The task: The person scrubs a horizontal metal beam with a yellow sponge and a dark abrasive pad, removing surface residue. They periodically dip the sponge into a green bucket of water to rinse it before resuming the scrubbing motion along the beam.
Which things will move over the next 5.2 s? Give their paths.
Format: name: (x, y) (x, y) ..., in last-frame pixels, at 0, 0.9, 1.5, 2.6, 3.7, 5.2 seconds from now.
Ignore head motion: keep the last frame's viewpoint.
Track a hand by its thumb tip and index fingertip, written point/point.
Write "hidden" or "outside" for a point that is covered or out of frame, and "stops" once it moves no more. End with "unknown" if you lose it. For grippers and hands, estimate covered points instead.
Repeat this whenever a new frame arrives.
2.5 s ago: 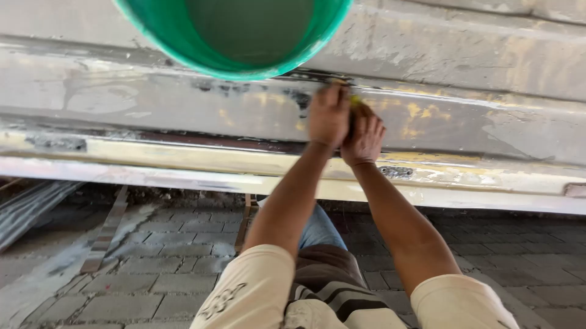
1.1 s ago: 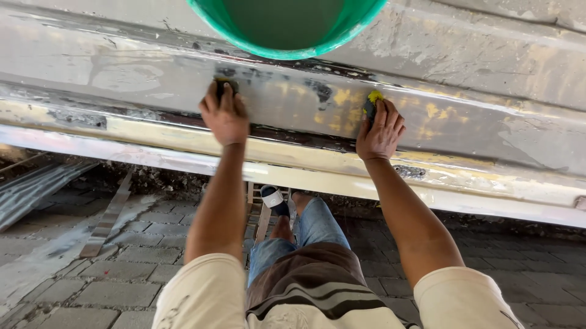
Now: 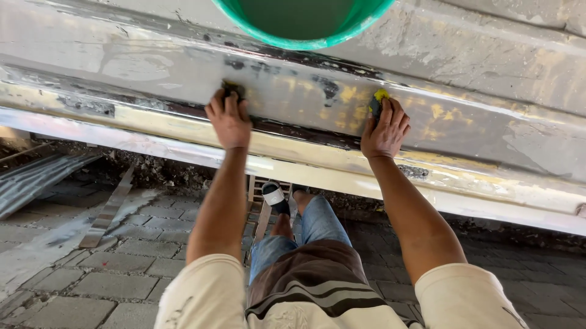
dark abrasive pad: (233, 91) (298, 103) (263, 89) (236, 81) (236, 63) (233, 94)
left hand: (242, 98)/(235, 95) (300, 116)/(298, 109) (272, 97)/(263, 91) (258, 88)/(249, 77) (249, 70)/(234, 56) (237, 103)/(233, 92)

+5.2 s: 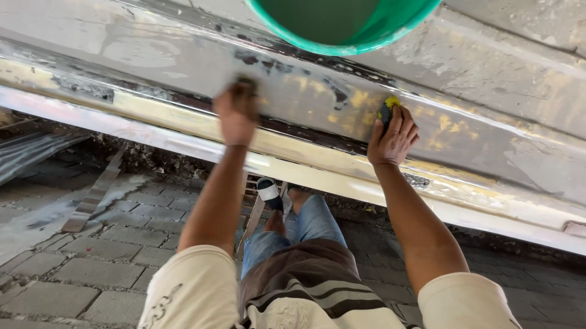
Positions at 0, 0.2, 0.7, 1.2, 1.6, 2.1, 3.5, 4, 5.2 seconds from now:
dark abrasive pad: (244, 88) (298, 98) (285, 98) (287, 96) (263, 97) (282, 102) (357, 123) (344, 113) (361, 94)
left hand: (248, 98)/(244, 86) (304, 113)/(293, 98) (285, 115)/(290, 102) (289, 108)/(294, 95) (266, 110)/(272, 111) (278, 114)/(289, 114) (344, 132)/(355, 134) (350, 121)/(348, 114) (360, 104)/(361, 94)

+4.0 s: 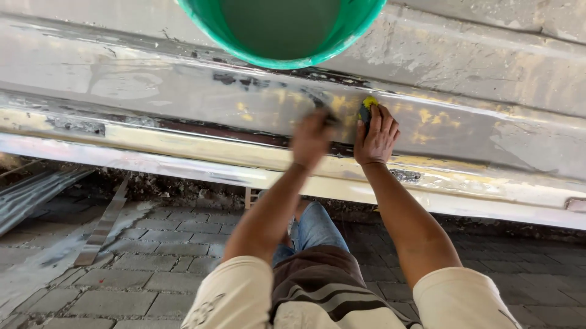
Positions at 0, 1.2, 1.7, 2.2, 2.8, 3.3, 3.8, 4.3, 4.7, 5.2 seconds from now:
dark abrasive pad: (325, 119) (337, 99) (341, 97) (325, 102) (330, 123) (232, 118) (208, 116) (229, 118) (232, 123) (241, 117)
yellow and gray sponge: (367, 110) (368, 108) (368, 108) (369, 108) (371, 106) (384, 95) (302, 93) (340, 83) (254, 104) (332, 108)
left hand: (331, 126)/(329, 120) (338, 109)/(338, 99) (345, 108)/(343, 98) (329, 116)/(329, 109) (327, 133)/(333, 123) (242, 124)/(233, 117) (209, 121)/(203, 116) (236, 124)/(233, 121) (237, 124)/(232, 119) (252, 119)/(244, 115)
right hand: (360, 122)/(373, 104) (361, 121)/(375, 103) (360, 121)/(375, 104) (362, 121)/(376, 103) (366, 119)/(377, 101) (374, 101)/(387, 93) (300, 90)/(308, 82) (317, 101)/(346, 83) (270, 122)/(254, 103) (319, 132)/(333, 114)

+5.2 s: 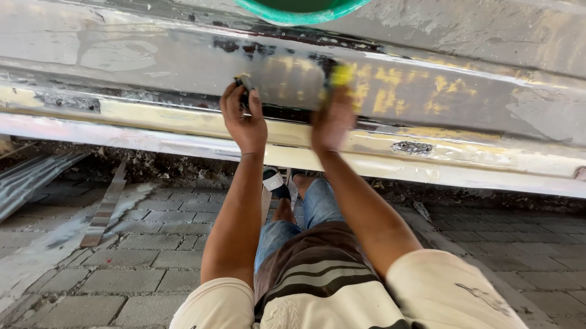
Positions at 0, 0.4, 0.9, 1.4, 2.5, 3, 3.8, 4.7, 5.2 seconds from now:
dark abrasive pad: (243, 90) (220, 82) (332, 101) (337, 99) (340, 95) (334, 100) (250, 83) (306, 77) (306, 67)
yellow and gray sponge: (338, 80) (250, 84) (389, 83) (385, 82) (390, 82) (389, 87) (386, 92) (386, 89) (370, 86)
left hand: (255, 91)/(246, 87) (224, 85)/(214, 75) (330, 112)/(341, 101) (337, 108)/(345, 103) (344, 107)/(342, 96) (338, 113)/(337, 104) (260, 91)/(255, 80) (311, 84)/(312, 74) (313, 80)/(315, 70)
right hand: (324, 106)/(340, 86) (262, 96)/(260, 78) (376, 98)/(392, 79) (372, 100)/(391, 78) (375, 102)/(396, 78) (372, 99)/(394, 80) (370, 105)/(391, 86) (372, 104)/(391, 85) (365, 102)/(373, 84)

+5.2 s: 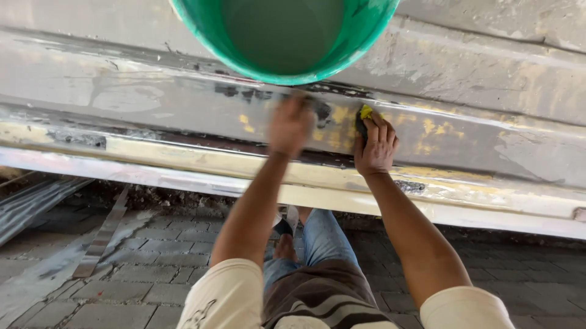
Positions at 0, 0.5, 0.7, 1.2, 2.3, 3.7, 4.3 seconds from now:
dark abrasive pad: (302, 101) (318, 104) (254, 91) (230, 88) (238, 89) (338, 132) (318, 142)
left hand: (308, 114)/(310, 104) (321, 112)/(319, 102) (266, 96)/(258, 87) (249, 92)/(243, 82) (257, 94)/(251, 86) (334, 145)/(339, 135) (318, 153)/(325, 150)

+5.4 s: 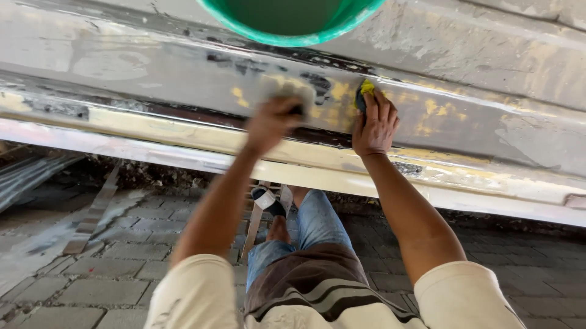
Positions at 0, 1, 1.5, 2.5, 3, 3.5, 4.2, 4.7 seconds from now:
dark abrasive pad: (293, 108) (317, 91) (323, 102) (332, 89) (351, 97) (342, 121) (250, 108) (279, 120)
yellow and gray sponge: (364, 94) (365, 97) (364, 97) (368, 99) (369, 97) (368, 99) (289, 71) (294, 81)
left hand: (292, 120)/(300, 121) (296, 115)/(318, 108) (311, 126)/(326, 119) (331, 104)/(333, 93) (346, 114)/(347, 109) (334, 127)/(341, 123) (259, 117)/(257, 110) (290, 132)/(285, 115)
right hand: (359, 113)/(367, 92) (361, 114)/(368, 95) (360, 115)/(368, 95) (361, 114)/(371, 95) (360, 114)/(371, 94) (362, 113)/(372, 95) (275, 86)/(292, 62) (289, 121)/(291, 110)

